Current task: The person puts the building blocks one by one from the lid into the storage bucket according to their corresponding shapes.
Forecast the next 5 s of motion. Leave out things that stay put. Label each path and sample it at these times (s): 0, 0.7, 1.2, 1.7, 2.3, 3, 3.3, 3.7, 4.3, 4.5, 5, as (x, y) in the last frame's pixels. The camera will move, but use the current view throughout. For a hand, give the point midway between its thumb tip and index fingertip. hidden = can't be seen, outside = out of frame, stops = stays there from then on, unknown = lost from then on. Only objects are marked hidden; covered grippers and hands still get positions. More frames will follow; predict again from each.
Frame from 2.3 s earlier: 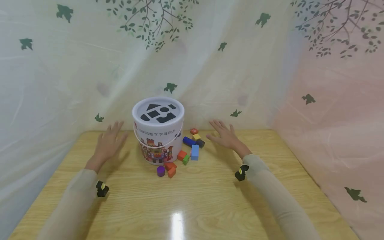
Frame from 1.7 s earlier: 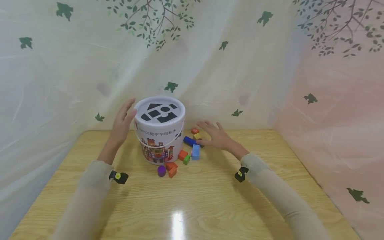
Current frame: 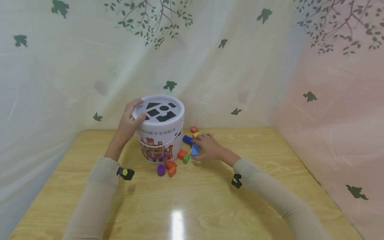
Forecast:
light blue arch block: (195, 150) (197, 152) (198, 150) (197, 140) (197, 123) (173, 110) (169, 111) (167, 113) stops
right hand: (193, 150) (195, 152) (196, 149) (196, 141) (200, 126) (175, 112) (170, 112) (168, 112) (168, 112) (168, 112) (164, 110)

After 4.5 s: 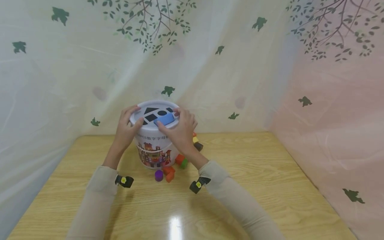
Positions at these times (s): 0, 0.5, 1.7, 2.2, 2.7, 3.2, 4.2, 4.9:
right hand: (166, 116) (162, 115) (163, 121) (163, 118) (164, 117) (184, 120) (187, 145) (187, 156)

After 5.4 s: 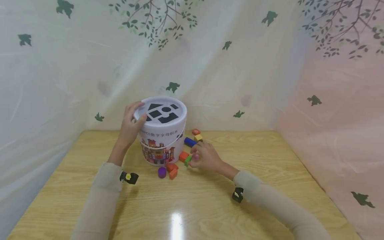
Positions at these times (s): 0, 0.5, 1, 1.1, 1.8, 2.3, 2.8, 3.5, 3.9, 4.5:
small green block: (188, 160) (188, 159) (188, 160) (188, 160) (189, 161) (192, 151) (196, 126) (185, 103) (179, 102) (176, 102)
right hand: (191, 159) (189, 161) (190, 162) (190, 162) (190, 162) (194, 151) (198, 126) (188, 101) (182, 101) (179, 102)

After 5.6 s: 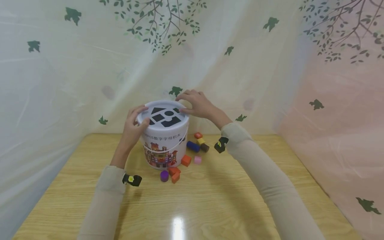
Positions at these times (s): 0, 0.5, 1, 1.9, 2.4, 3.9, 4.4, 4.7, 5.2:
dark brown cylinder block: (205, 147) (205, 147) (205, 147) (205, 147) (205, 147) (206, 149) (209, 145) (211, 140) (209, 125)
right hand: (178, 106) (181, 106) (192, 110) (206, 143) (207, 148) (208, 150) (210, 147) (210, 140) (208, 125)

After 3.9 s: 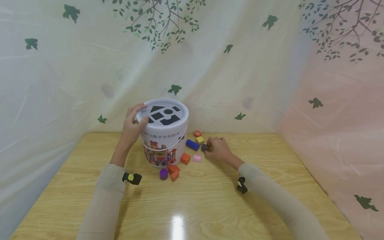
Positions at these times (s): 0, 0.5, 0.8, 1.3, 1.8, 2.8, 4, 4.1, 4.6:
dark brown cylinder block: (205, 147) (208, 144) (210, 138) (208, 124) (190, 109) (170, 106) (167, 110) (168, 110) hidden
right hand: (207, 149) (209, 146) (210, 138) (207, 124) (189, 108) (170, 104) (167, 106) stops

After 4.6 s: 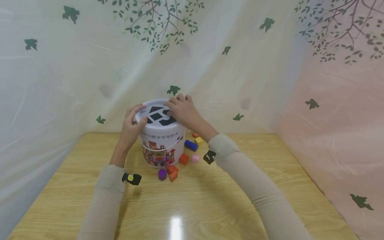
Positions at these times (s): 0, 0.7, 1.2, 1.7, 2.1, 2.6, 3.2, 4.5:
right hand: (166, 108) (172, 106) (187, 110) (195, 130) (194, 141) (193, 147) stops

